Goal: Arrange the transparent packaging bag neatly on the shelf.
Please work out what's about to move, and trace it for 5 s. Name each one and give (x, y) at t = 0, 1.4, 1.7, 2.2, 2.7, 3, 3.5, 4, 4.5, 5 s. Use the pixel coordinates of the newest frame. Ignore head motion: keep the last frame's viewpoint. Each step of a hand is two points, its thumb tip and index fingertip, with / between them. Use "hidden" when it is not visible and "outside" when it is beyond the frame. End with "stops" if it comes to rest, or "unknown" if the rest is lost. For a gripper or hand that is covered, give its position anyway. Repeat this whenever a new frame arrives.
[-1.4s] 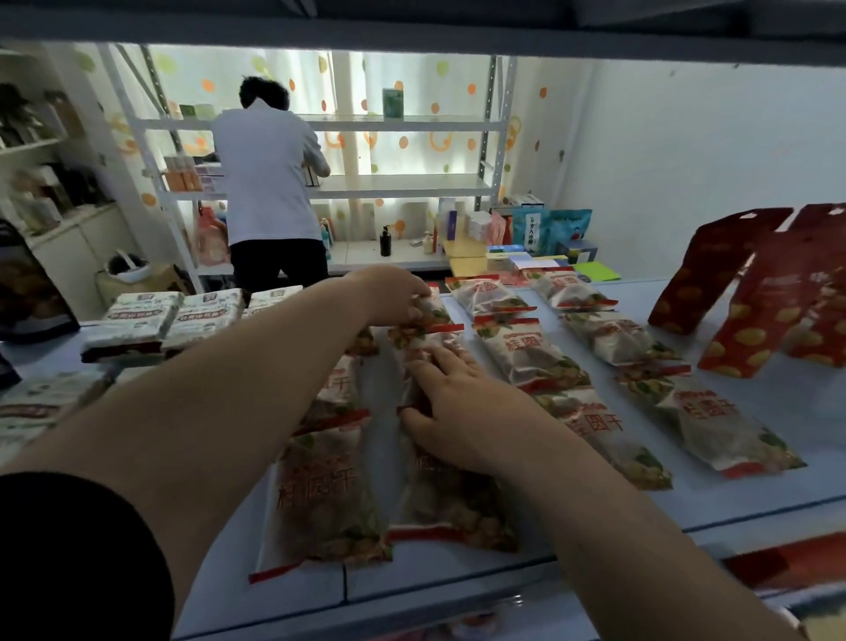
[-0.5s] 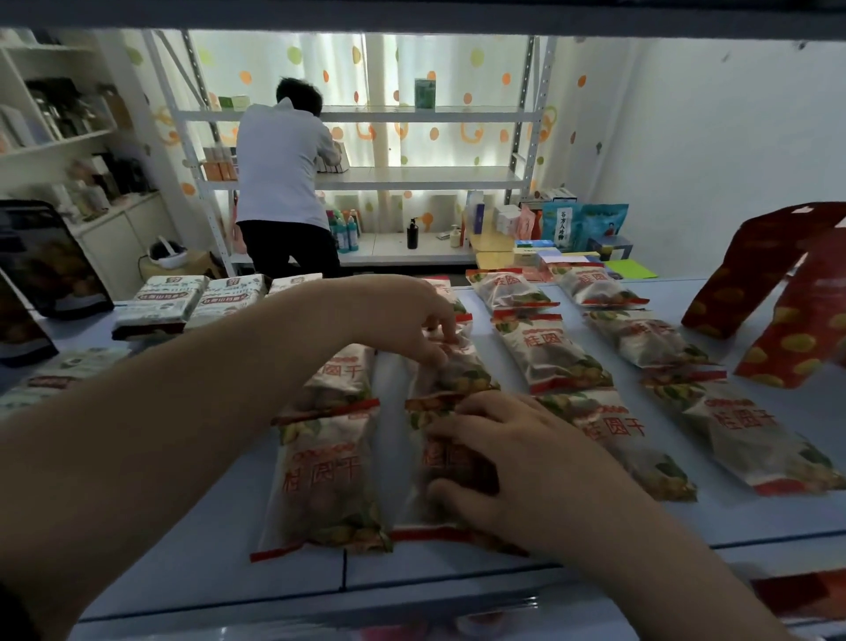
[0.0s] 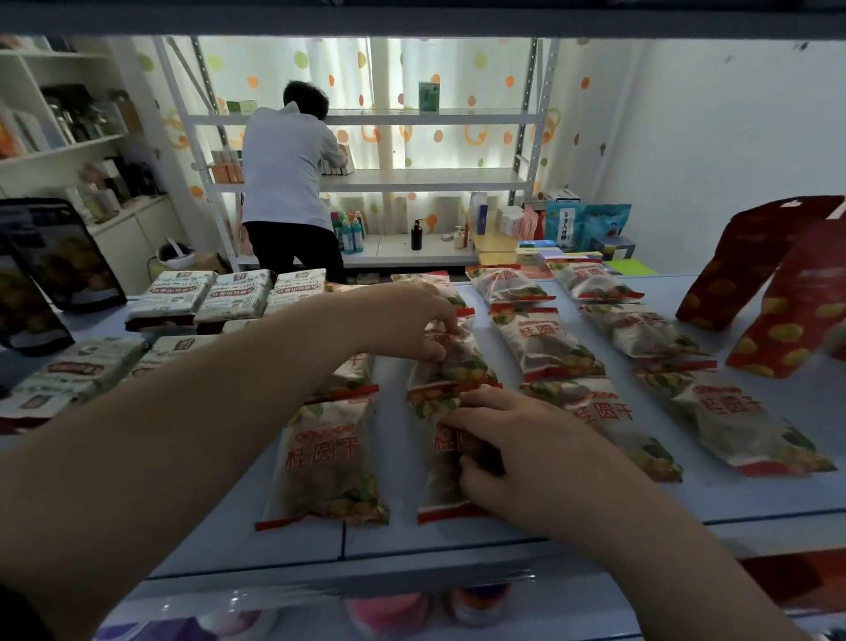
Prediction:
transparent bag of dried longan: (324, 460) (347, 471) (356, 474) (355, 474) (345, 475) stops
transparent bag of dried longan: (457, 456) (477, 457) stops
left hand: (445, 349)/(458, 324) (368, 460)/(381, 408) (383, 454)/(395, 404) (372, 452)/(386, 402) (393, 398)/(388, 352) (389, 394)/(388, 351) (434, 432)/(437, 367) (551, 471)/(522, 395) (572, 473)/(528, 400) (580, 475)/(535, 401)
right hand: (455, 457)/(433, 413) (329, 370)/(298, 352) (350, 367)/(317, 351) (334, 349)/(314, 340) (356, 310)/(339, 297) (366, 309)/(338, 295) (451, 343)/(434, 321) (578, 430)/(552, 375) (600, 440)/(574, 385) (631, 426)/(598, 374)

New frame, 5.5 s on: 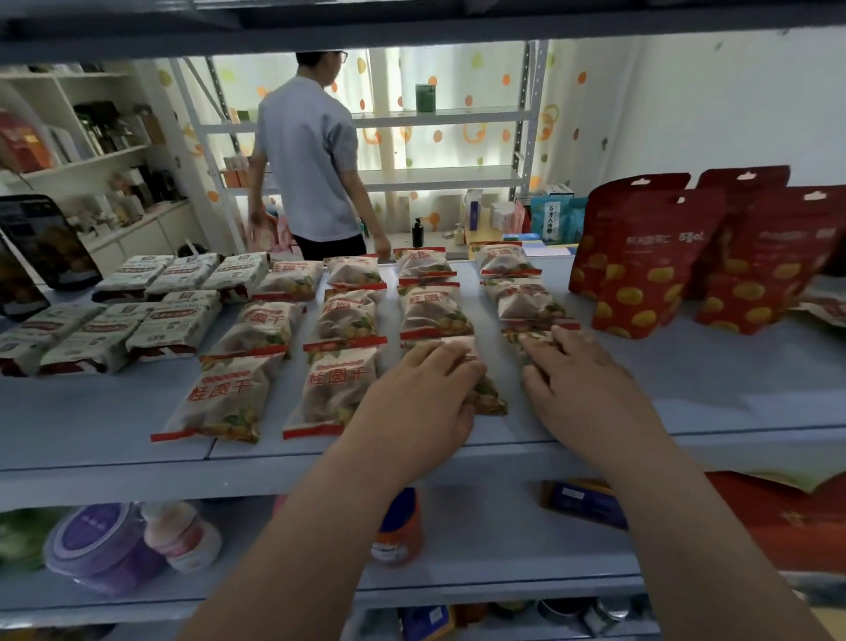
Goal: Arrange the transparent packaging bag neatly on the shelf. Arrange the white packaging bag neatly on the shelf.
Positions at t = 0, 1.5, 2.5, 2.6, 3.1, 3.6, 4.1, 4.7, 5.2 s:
white snack packet: (174, 324) (169, 323) (184, 347) stops
white snack packet: (29, 338) (29, 338) (29, 338) (29, 338) (29, 338) (29, 338) (29, 338) (49, 332) (34, 346)
white snack packet: (237, 274) (237, 274) (181, 270) (181, 269) (139, 270) (55, 268) stops
white snack packet: (184, 275) (184, 275) (184, 275) (184, 275) (184, 275) (184, 275) (167, 277) (111, 272) (111, 272)
left hand: (465, 403)/(476, 362) (67, 365)/(84, 307) (134, 369)/(180, 324) (139, 373)/(186, 324) (147, 373)/(190, 327) (85, 374)/(127, 299) (93, 382)/(125, 305) (31, 354)/(63, 319) (16, 368)/(48, 330)
right hand: (530, 362)/(522, 332) (121, 352)/(122, 304) (201, 285)/(211, 267) (206, 287)/(215, 276) (193, 287)/(209, 275) (163, 277)/(167, 251) (158, 292)/(161, 267) (75, 334)/(79, 320) (91, 337)/(84, 324)

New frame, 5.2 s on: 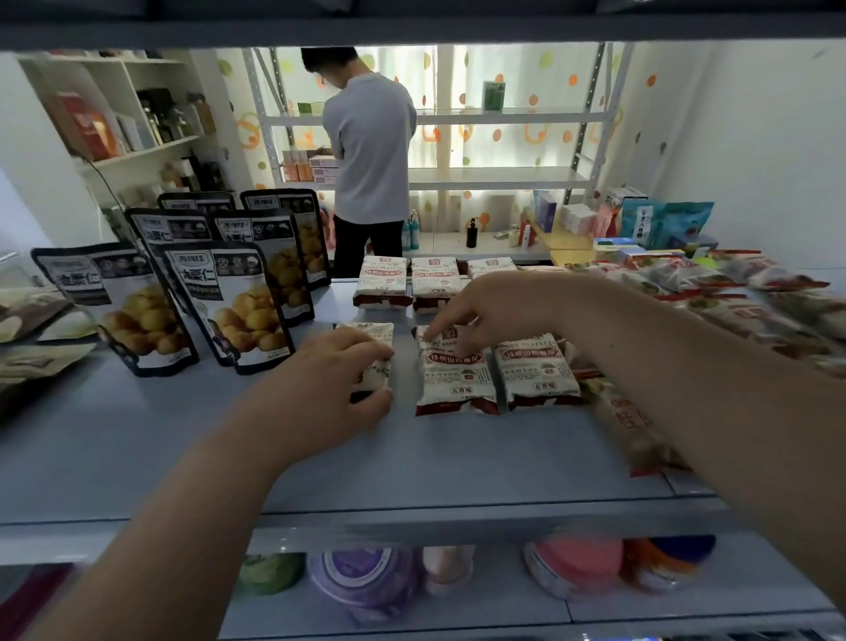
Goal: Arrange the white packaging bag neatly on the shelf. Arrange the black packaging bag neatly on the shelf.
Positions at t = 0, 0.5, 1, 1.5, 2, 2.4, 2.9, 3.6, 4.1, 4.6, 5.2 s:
white snack packet: (382, 280) (382, 280) (376, 281) (359, 282) stops
left hand: (393, 386)/(396, 342) (393, 382)/(400, 347) (364, 374)/(381, 360) (369, 385)/(385, 359) (378, 396)/(392, 357) (375, 399)/(393, 357) (372, 401)/(390, 365) (378, 409)/(404, 373) (380, 372)/(383, 323) (318, 445)/(305, 389) (97, 439)/(115, 380)
right hand: (452, 352)/(423, 336) (439, 324)/(411, 310) (396, 296)/(370, 278) (384, 297)/(353, 284) (437, 285)/(414, 276) (419, 296)/(408, 277) (433, 399)/(418, 322) (512, 364)/(497, 337) (493, 374)/(484, 333) (387, 417)/(370, 387) (193, 429)/(196, 399)

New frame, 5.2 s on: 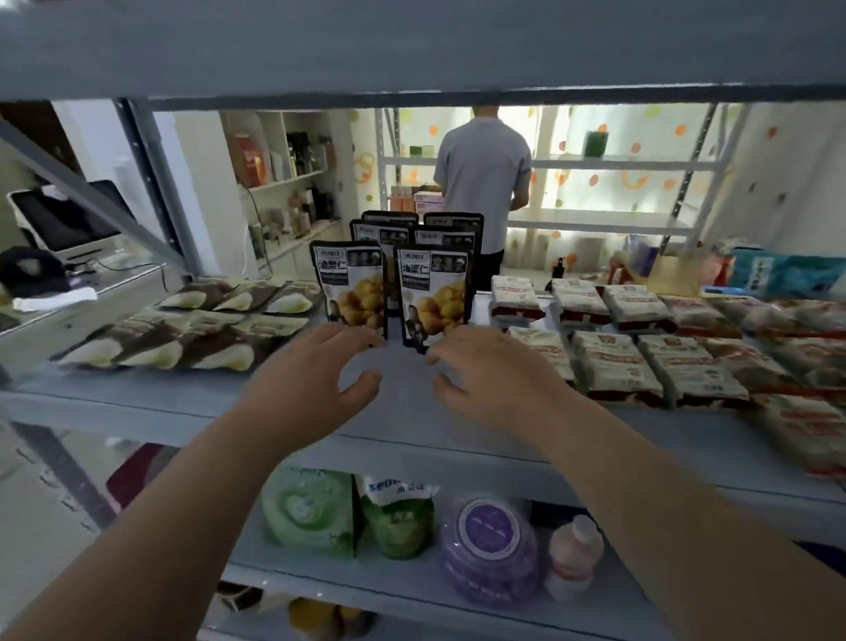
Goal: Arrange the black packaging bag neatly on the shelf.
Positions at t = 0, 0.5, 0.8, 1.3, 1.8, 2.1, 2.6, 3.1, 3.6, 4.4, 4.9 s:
black chestnut pouch: (352, 291) (346, 291) (353, 294) (356, 300) (362, 310) stops
black chestnut pouch: (434, 296) (424, 299) (432, 301) (447, 309) (446, 316) stops
black chestnut pouch: (379, 238) (379, 238) (379, 238) (379, 238) (379, 238) (379, 238) (379, 238) (379, 238) (379, 238) (375, 253) (372, 257)
black chestnut pouch: (446, 243) (446, 243) (446, 243) (446, 243) (446, 243) (446, 243) (446, 243) (446, 243) (446, 243) (447, 256) (455, 262)
left hand: (377, 367)/(382, 330) (316, 265)/(321, 224) (336, 249)/(343, 247) (337, 242)/(348, 246) (348, 261)/(357, 256) (347, 263)/(356, 264) (346, 265)/(355, 266) (346, 219)/(350, 235) (370, 224)/(376, 209) (371, 225)/(376, 224) (369, 239)/(376, 236)
right hand: (434, 372)/(426, 355) (426, 289)/(426, 249) (428, 254)/(428, 235) (447, 251)/(442, 252) (449, 260)/(442, 257) (454, 259)/(443, 258) (452, 266)/(439, 261) (427, 240)/(435, 253) (451, 219)/(454, 220) (446, 224)/(443, 222) (456, 241)/(451, 242)

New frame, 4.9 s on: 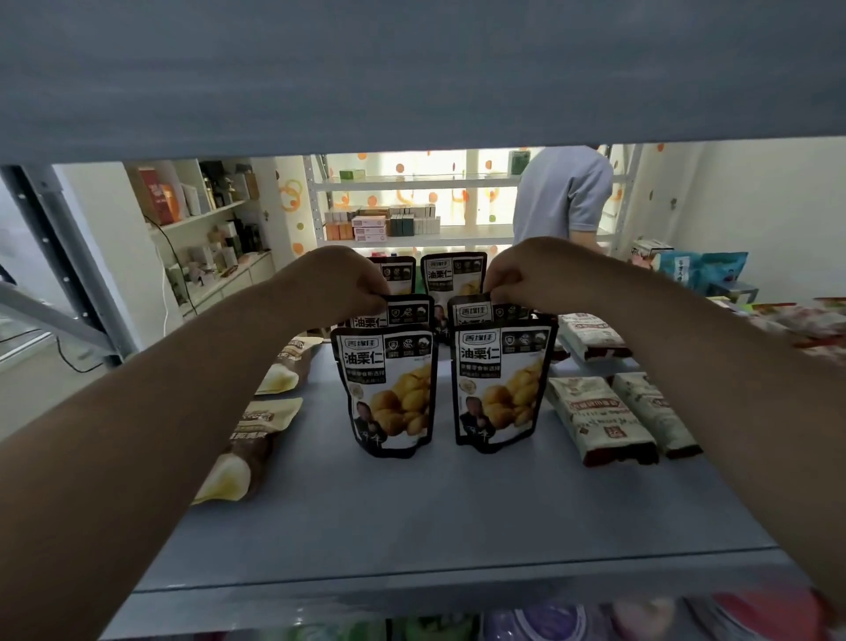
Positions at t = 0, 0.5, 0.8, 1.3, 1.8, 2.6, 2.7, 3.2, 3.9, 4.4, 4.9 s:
black chestnut pouch: (453, 278) (453, 278) (453, 278) (453, 278) (453, 278) (469, 279) stops
left hand: (388, 301)/(392, 295) (384, 300)/(390, 294) (379, 299)/(393, 294) (378, 263)/(377, 265) (370, 268)/(372, 233) (382, 278)/(385, 272) (385, 283)/(390, 276) (382, 280)/(390, 273) (383, 259)/(390, 250) (387, 306)/(393, 299) (393, 345)/(401, 323)
right hand: (491, 293)/(484, 294) (493, 297)/(479, 294) (492, 297)/(480, 294) (479, 284)/(479, 286) (462, 261)/(446, 240) (477, 265)/(471, 269) (480, 271)/(476, 276) (486, 268)/(471, 274) (482, 265)/(472, 260) (479, 310)/(474, 298) (509, 333)/(495, 315)

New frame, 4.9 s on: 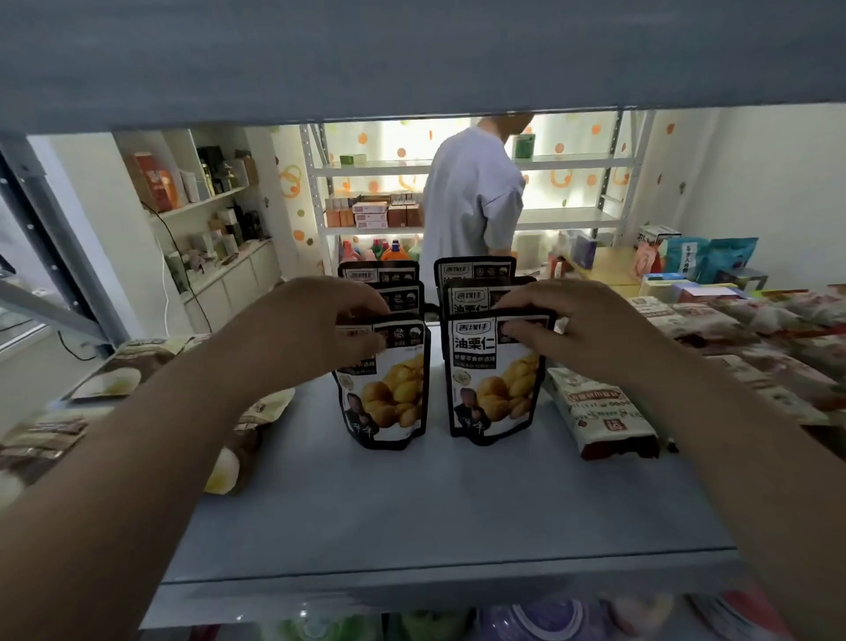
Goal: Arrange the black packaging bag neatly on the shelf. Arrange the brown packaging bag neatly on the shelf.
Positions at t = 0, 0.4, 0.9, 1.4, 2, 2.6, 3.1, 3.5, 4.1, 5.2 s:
brown and cream snack pouch: (241, 447) (241, 447) (241, 447) (241, 447) (241, 447) (241, 447) (228, 448) (268, 450) (262, 451) (259, 445)
brown and cream snack pouch: (278, 355) (278, 355) (278, 355) (278, 355) (278, 355) (278, 355) (280, 360) (309, 364) (311, 362) (302, 358)
left hand: (384, 335)/(392, 312) (379, 329)/(390, 318) (369, 337)/(378, 295) (402, 565)/(405, 474) outside/(212, 587) (46, 527)/(90, 463) (244, 358)/(279, 338) (282, 375)/(312, 359) (287, 371)/(318, 346) (219, 373)/(232, 347)
right hand: (505, 323)/(491, 304) (518, 324)/(504, 311) (525, 327)/(510, 292) (475, 536)/(476, 464) (330, 614)/(321, 547) (165, 506)/(177, 465) (158, 476)/(188, 431) (210, 473)/(240, 433) (219, 479)/(247, 439) (98, 490)/(124, 437)

